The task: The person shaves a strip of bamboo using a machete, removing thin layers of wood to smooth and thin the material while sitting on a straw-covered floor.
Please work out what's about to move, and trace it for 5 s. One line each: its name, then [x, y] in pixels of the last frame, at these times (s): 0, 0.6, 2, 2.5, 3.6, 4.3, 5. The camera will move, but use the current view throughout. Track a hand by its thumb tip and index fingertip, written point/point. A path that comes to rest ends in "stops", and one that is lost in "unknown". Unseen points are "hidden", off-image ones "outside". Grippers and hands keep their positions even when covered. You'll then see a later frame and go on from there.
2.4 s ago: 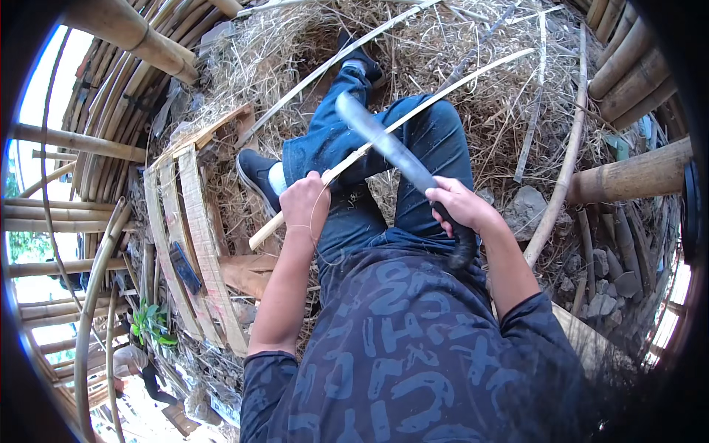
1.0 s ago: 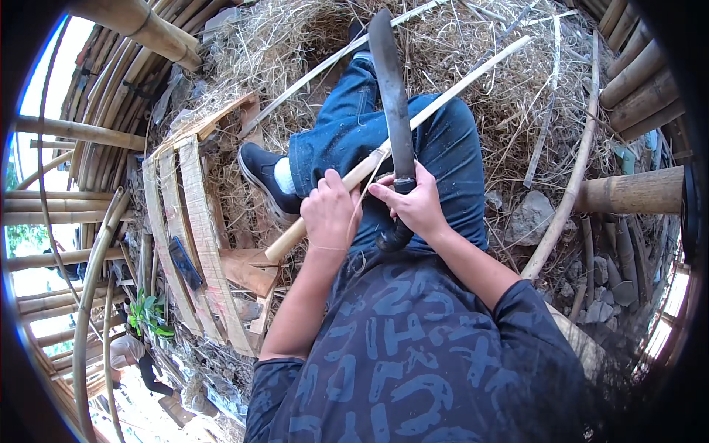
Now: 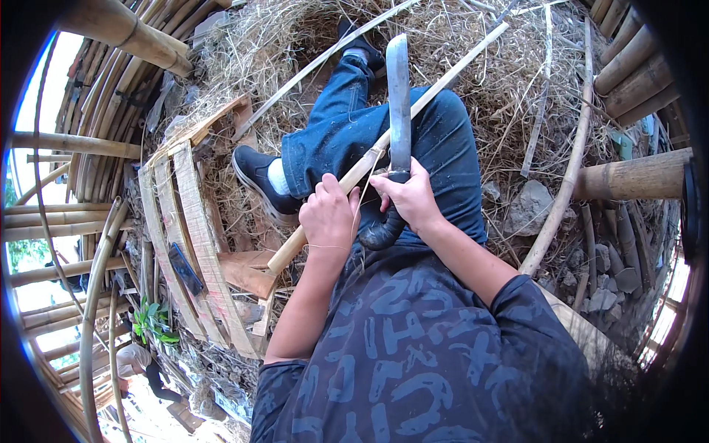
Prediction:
machete with black handle: [400, 135] [409, 143] [621, 114] [445, 104] [376, 181] [404, 135] [410, 140]
long thin bamboo strip: [385, 140] [388, 138] [363, 114] [412, 131] [412, 154] [407, 165] [414, 160]
left hand: [354, 191]/[332, 189] [357, 189]/[336, 185] [306, 215]/[306, 230] [342, 248]/[336, 267] [380, 256]/[371, 263] [367, 261]/[365, 268] [352, 281]/[350, 289]
right hand: [372, 176]/[383, 169] [382, 168]/[392, 166] [593, 144]/[601, 140] [503, 146]/[505, 133] [429, 198]/[433, 191] [469, 155]/[472, 151] [469, 151]/[472, 149]

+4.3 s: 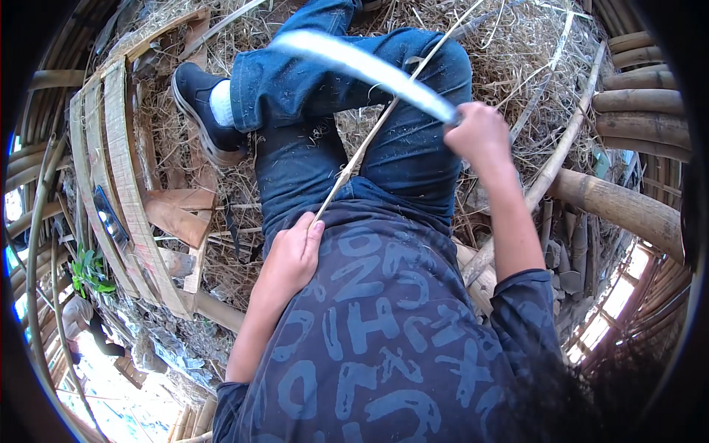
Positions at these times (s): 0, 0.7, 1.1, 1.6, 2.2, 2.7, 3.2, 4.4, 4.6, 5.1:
machete with black handle: [388, 78] [394, 85] [465, 30] [425, 52] [447, 49] [562, 44] [440, 68] [439, 57] [476, 32] [469, 16]
long thin bamboo strip: [388, 113] [393, 108] [398, 109] [397, 113] [401, 114] [406, 115] [411, 124] [398, 112] stops
left hand: [319, 222]/[315, 229] [298, 243]/[294, 250] [291, 254]/[287, 261] [290, 257]/[283, 266] [286, 254]/[282, 260] [280, 257]/[276, 262] [272, 258]/[258, 272] [268, 256]/[262, 269] [276, 251]/[266, 264] [272, 249]/[264, 260]
right hand: [460, 121]/[463, 117] [461, 116]/[463, 114] [513, 84]/[516, 84] [481, 95]/[486, 93] [505, 89]/[513, 88] [570, 103]/[575, 107] [495, 104]/[502, 102] [495, 92]/[501, 93] [522, 85]/[530, 87] [517, 78]/[525, 79]

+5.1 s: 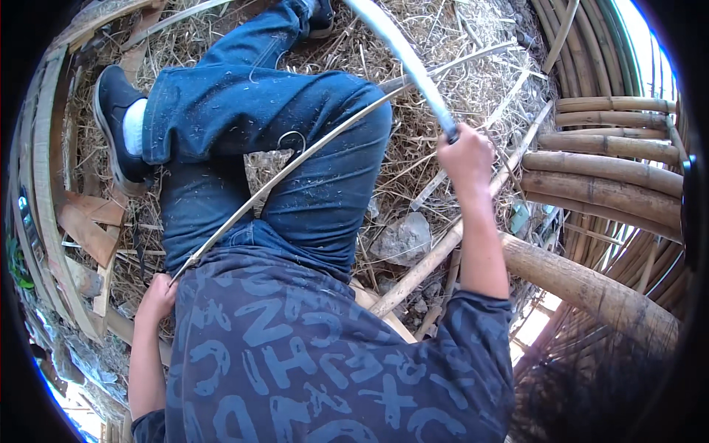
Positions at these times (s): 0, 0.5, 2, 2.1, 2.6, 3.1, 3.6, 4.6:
machete with black handle: [412, 64] [383, 101] [492, 76] [522, 75] [451, 177] [452, 135] [483, 174] [291, 144]
long thin bamboo strip: [316, 147] [328, 141] [341, 133] [342, 131] [332, 136] [336, 134] [333, 113] [321, 145]
left hand: [175, 280]/[167, 290] [173, 282]/[166, 287] [179, 270]/[173, 276] [180, 270]/[174, 275] [179, 271]/[174, 276] [178, 267]/[169, 279] [173, 259]/[170, 280] [165, 279]/[162, 299]
right hand: [445, 136]/[452, 138] [442, 142]/[448, 148] [517, 125]/[518, 129] [529, 129]/[529, 136] [408, 179]/[407, 187] [410, 139]/[406, 148] [422, 171]/[417, 180] [333, 191]/[341, 188]

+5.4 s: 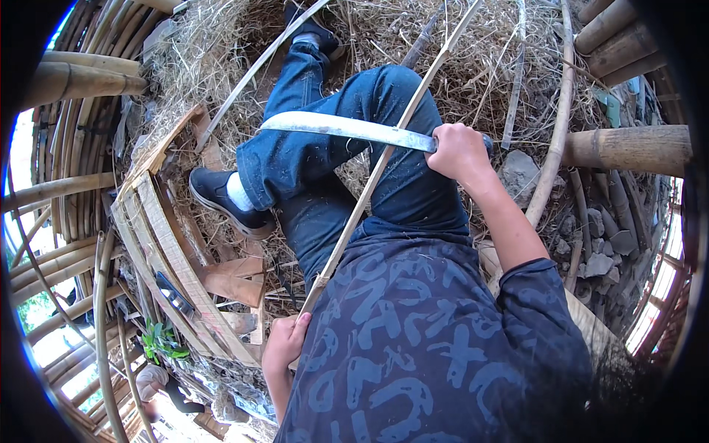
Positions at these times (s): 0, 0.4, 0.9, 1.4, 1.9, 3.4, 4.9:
machete with black handle: [377, 132] [459, 59] [379, 120] [407, 62] [408, 49] [435, 36] [404, 38]
long thin bamboo strip: [389, 151] [384, 168] [383, 141] [390, 140] [381, 141] [390, 148] [401, 133]
left hand: [306, 314]/[304, 329] [299, 330]/[299, 347] [311, 313]/[312, 327] [318, 316]/[319, 328] [315, 313]/[322, 326] [321, 310]/[329, 323] [327, 304]/[329, 313]
right hand: [437, 149]/[441, 144] [492, 101]/[498, 101] [440, 132]/[444, 129] [463, 81]/[468, 77] [454, 96]/[458, 94] [484, 72]/[489, 71] [455, 58]/[458, 55]

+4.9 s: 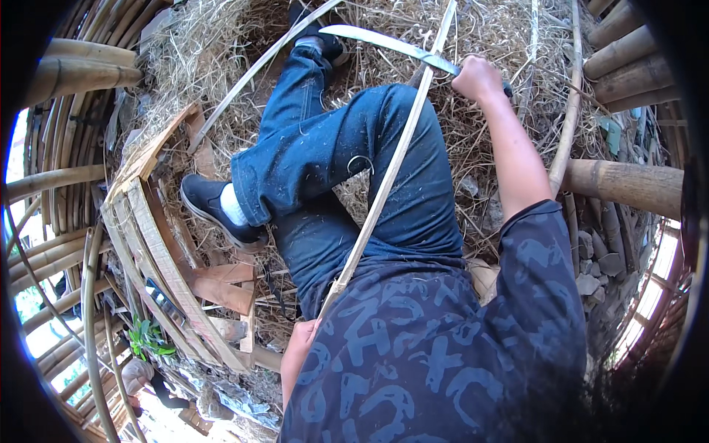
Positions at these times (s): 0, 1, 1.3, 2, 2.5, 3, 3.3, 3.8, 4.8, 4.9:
machete with black handle: [412, 51] [411, 83] [439, 48] [479, 41] [398, 108] [324, 227] [325, 225] [330, 226] [468, 85] [450, 94]
long thin bamboo strip: [401, 150] [400, 146] [399, 146] [403, 162] [399, 153] [393, 178] [391, 178] [390, 189] [382, 211] [378, 198]
left hand: [318, 318]/[320, 327] [321, 318]/[324, 326] [319, 316]/[323, 325] [318, 320]/[320, 326] [310, 300]/[311, 313] [329, 296]/[319, 305] [329, 296]/[322, 306] [338, 300]/[323, 307] [311, 329]/[300, 338] [314, 321]/[309, 330]
right hand: [464, 77]/[467, 73] [474, 91]/[479, 85] [486, 89]/[491, 84] [497, 81]/[505, 87] [437, 175]/[443, 164] [387, 240]/[392, 226] [385, 240]/[392, 228] [400, 230]/[403, 224] [494, 147]/[499, 145] [477, 158]/[483, 157]

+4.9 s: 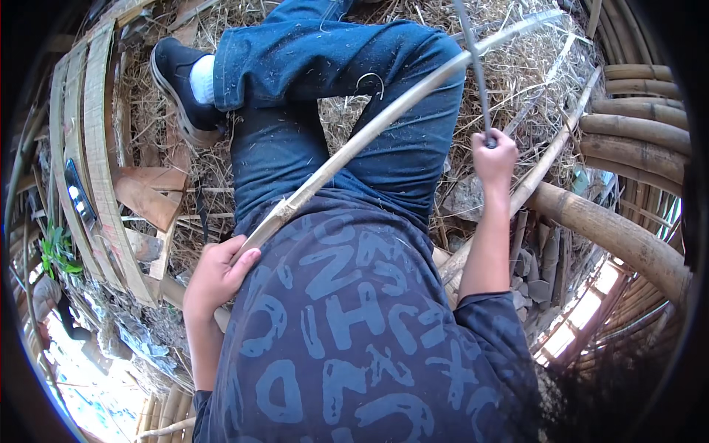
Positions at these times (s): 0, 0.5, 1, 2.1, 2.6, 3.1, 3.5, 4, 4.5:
machete with black handle: [477, 69] [321, 119] [350, 85] [483, 41] [263, 41] [261, 26] [265, 115] [273, 132] [322, 86]
long thin bamboo strip: [377, 125] [360, 107] [361, 112] [396, 116] [377, 48] [408, 4] outside [454, 16] [456, 30]
left hand: [255, 249]/[244, 261] [262, 246]/[259, 257] [264, 264]/[259, 278] [270, 282]/[259, 286] [257, 226]/[257, 230] [291, 211]/[283, 218] [311, 196]/[291, 201] [315, 203]/[290, 203] [318, 210]/[299, 205]
right hand: [479, 134]/[481, 136] [388, 149]/[397, 142] [426, 123]/[431, 117] [478, 90]/[482, 96] [353, 136]/[360, 90] [327, 155]/[324, 123] [361, 151]/[374, 130] [378, 152]/[390, 131] [429, 125]/[442, 112]

